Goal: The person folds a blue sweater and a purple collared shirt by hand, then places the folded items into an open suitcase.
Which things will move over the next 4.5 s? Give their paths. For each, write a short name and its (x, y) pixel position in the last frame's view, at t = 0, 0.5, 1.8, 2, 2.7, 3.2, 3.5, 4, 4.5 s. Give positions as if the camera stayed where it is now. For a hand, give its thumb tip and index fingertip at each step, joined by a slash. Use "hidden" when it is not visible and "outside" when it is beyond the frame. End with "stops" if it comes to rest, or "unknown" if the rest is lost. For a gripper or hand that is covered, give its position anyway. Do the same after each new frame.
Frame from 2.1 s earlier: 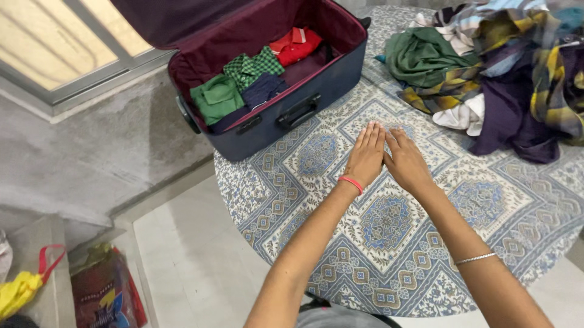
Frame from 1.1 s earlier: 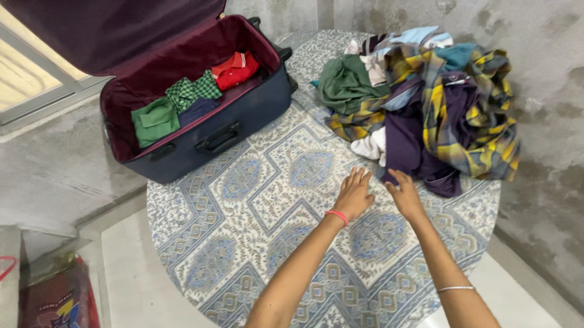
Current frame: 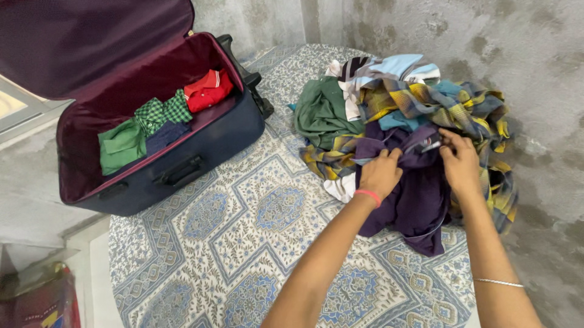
purple collared shirt: (412, 187) (374, 211) (302, 249) (298, 242) (348, 258) (351, 252) (344, 256) (343, 261) (345, 261)
left hand: (397, 169)/(397, 154) (292, 217)/(297, 210) (238, 259)/(251, 244) (241, 251)/(254, 238) (256, 299)/(243, 251) (241, 285)/(231, 268) (227, 272)/(222, 268) (206, 243)/(201, 237) (221, 263)/(217, 255)
right hand: (442, 147)/(443, 132) (369, 191)/(385, 179) (293, 262)/(310, 237) (310, 255)/(310, 250) (328, 233)/(330, 219) (314, 241)/(320, 236) (331, 250)/(335, 242) (353, 259)/(354, 244) (363, 234)/(363, 227)

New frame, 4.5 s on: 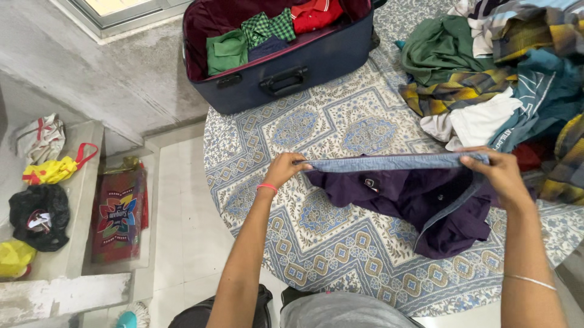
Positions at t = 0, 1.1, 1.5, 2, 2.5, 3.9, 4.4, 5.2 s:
purple collared shirt: (420, 196) (398, 188) (398, 185) (402, 190) (403, 185) (401, 184) (405, 182) (394, 167)
left hand: (311, 167)/(306, 162) (323, 166)/(318, 165) (325, 163)/(323, 162) (332, 164)/(333, 164) (334, 165)/(336, 162) (333, 166)/(332, 162) (336, 136)/(332, 135) (325, 92)/(324, 94)
right hand: (463, 159)/(462, 154) (334, 174)/(336, 168) (326, 171)/(330, 164) (332, 168)/(334, 159) (338, 165)/(344, 162) (336, 166)/(346, 155) (338, 186)/(370, 183) (351, 165)/(354, 166)

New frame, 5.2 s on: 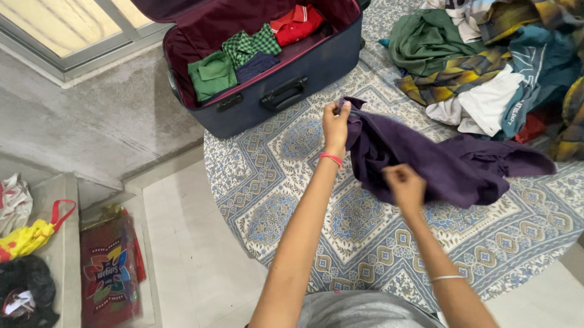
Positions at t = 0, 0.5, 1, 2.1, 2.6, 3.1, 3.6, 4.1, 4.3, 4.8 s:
purple collared shirt: (433, 164) (422, 168) (425, 173) (410, 192) (417, 188) (420, 187) (410, 186) (420, 187) (420, 188) (415, 190)
left hand: (348, 103)/(344, 106) (330, 112)/(329, 114) (338, 115)/(336, 116) (334, 188)/(336, 184) (333, 177)/(332, 180) (337, 185)/(323, 179) (355, 175)/(353, 174) (361, 179)/(357, 178) (362, 179)/(357, 180) (360, 187)/(360, 184)
right hand: (387, 171)/(388, 171) (379, 173)/(382, 167) (376, 175)/(377, 171) (343, 204)/(349, 196) (384, 186)/(383, 184) (381, 195)/(393, 181) (359, 164)/(357, 154) (363, 169)/(364, 164) (365, 177)/(370, 172) (364, 185)/(367, 180)

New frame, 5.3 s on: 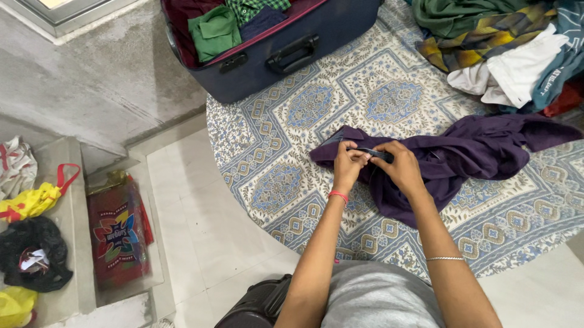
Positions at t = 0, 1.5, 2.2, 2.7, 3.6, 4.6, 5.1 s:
purple collared shirt: (433, 162) (426, 150) (428, 155) (424, 162) (429, 155) (438, 156) (435, 159)
left hand: (368, 155)/(356, 146) (353, 111)/(353, 105) (333, 137)/(338, 129) (362, 158)/(359, 155) (369, 168)/(368, 163) (379, 157)/(377, 151) (379, 157)/(371, 154)
right hand: (374, 159)/(379, 149) (386, 151)/(393, 146) (392, 174)/(396, 173) (376, 150)/(374, 138) (391, 158)/(392, 153) (388, 157)/(390, 151) (386, 159)/(390, 153)

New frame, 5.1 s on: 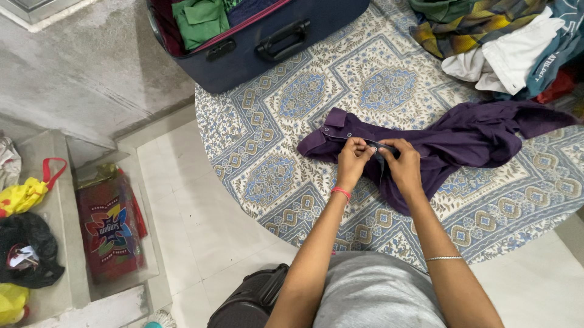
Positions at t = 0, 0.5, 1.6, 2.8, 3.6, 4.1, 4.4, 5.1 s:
purple collared shirt: (429, 149) (428, 148) (426, 148) (434, 136) (429, 140) (429, 144) (430, 142) (435, 144)
left hand: (373, 148)/(365, 145) (375, 150)/(365, 145) (378, 149)/(376, 148) (348, 108)/(350, 104) (376, 133)/(375, 129) (382, 151)/(381, 150) (387, 143)/(385, 144) (391, 146)/(389, 143)
right hand: (381, 149)/(384, 143) (381, 152)/(384, 146) (383, 150)/(390, 148) (405, 157)/(413, 151) (397, 137)/(401, 133) (395, 141)/(397, 132) (400, 134)/(404, 131) (405, 144)/(412, 138)

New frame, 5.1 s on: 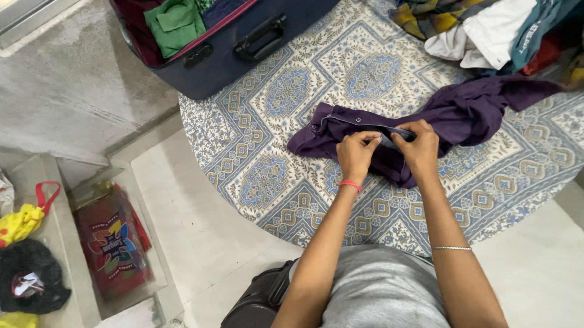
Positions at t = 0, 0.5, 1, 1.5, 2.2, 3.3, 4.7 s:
purple collared shirt: (424, 132) (425, 132) (423, 132) (422, 130) (416, 129) (411, 108) (410, 122)
left hand: (380, 139)/(378, 135) (382, 139)/(373, 134) (378, 139)/(371, 133) (382, 145)/(385, 132) (357, 121)/(359, 116) (364, 134)/(354, 114) (391, 124)/(392, 120)
right hand: (394, 135)/(400, 128) (388, 143)/(388, 134) (386, 144)/(391, 135) (391, 141)/(393, 137) (399, 145)/(407, 145) (391, 144)/(401, 137) (419, 96)/(418, 91)

